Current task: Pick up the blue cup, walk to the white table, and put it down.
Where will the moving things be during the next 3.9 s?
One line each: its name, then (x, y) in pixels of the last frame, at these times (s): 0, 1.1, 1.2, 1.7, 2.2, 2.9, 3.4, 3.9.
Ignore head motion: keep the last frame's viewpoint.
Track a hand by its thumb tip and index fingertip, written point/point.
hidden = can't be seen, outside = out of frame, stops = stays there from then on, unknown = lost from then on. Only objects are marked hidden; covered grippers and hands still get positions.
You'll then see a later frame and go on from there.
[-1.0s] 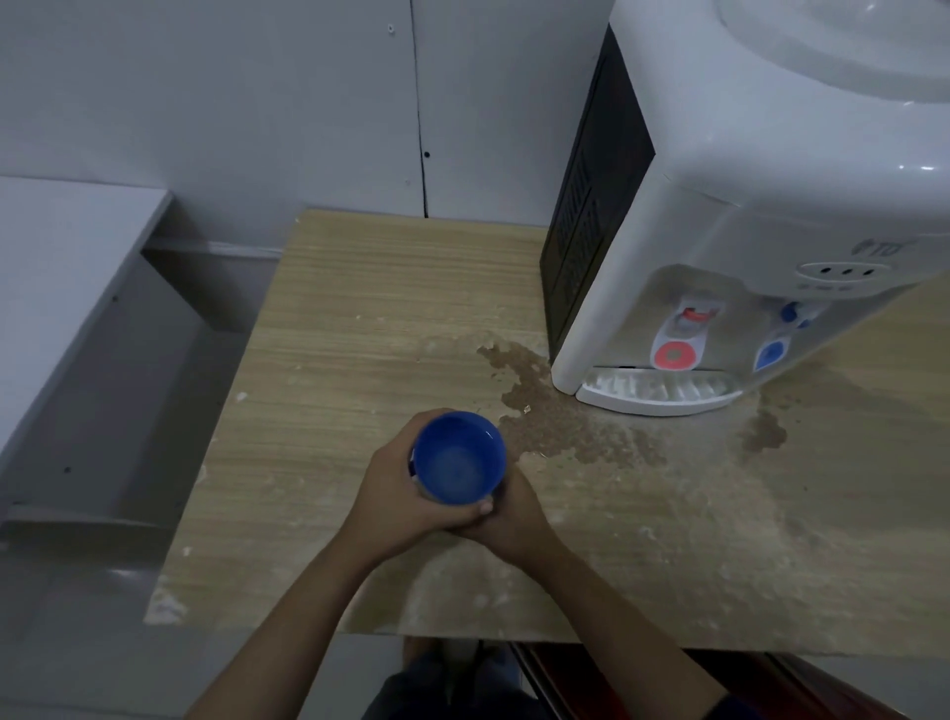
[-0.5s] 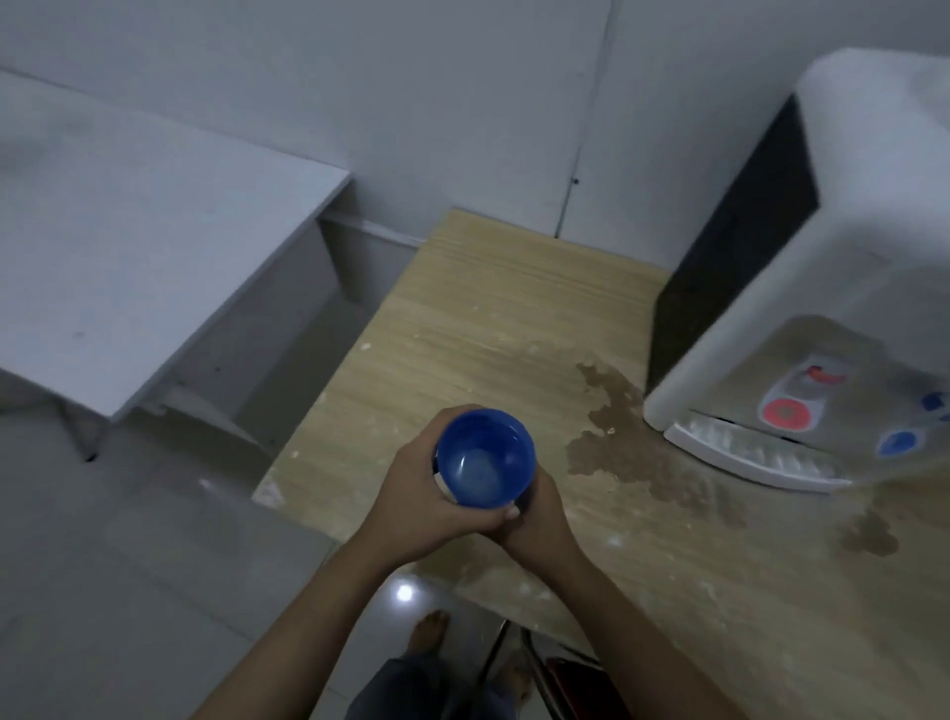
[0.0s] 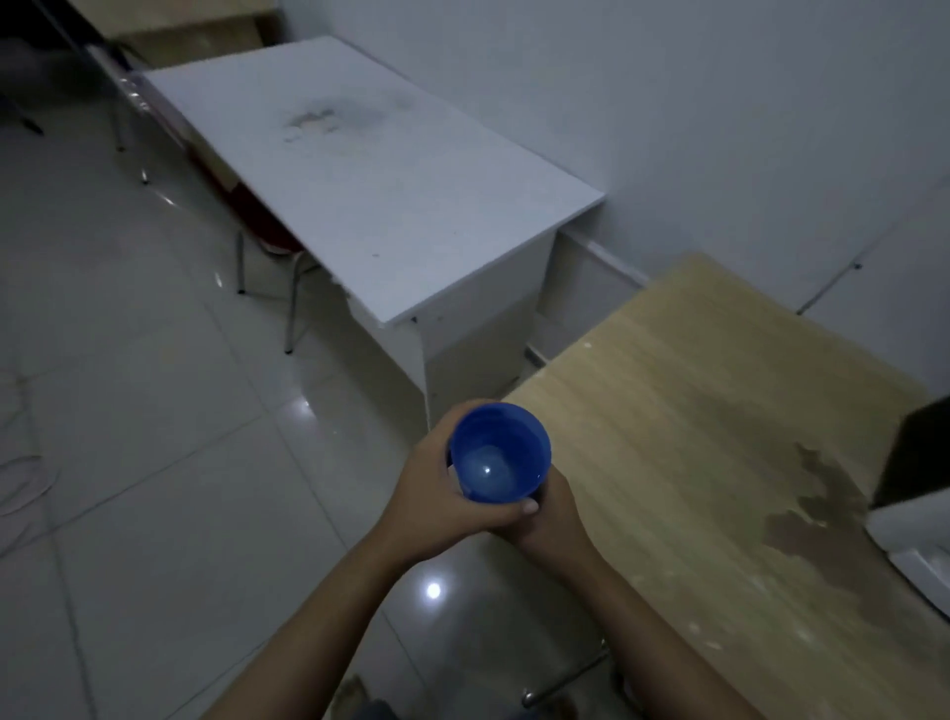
blue plastic cup: (499, 453) (77, 245) (94, 207) (236, 116) (333, 85) (409, 107) (422, 112) (424, 114)
left hand: (534, 503)/(507, 404) (92, 260)/(57, 206) (109, 222)/(81, 170) (234, 120)/(237, 86) (317, 86)/(336, 54) (399, 106)/(418, 88) (414, 111)/(430, 91) (415, 116)/(432, 97)
right hand: (467, 492)/(483, 439) (67, 295)/(82, 260) (85, 252)/(96, 225) (220, 143)/(243, 129) (315, 112)/(344, 101) (396, 126)/(415, 116) (410, 126)/(426, 125) (412, 125)/(428, 125)

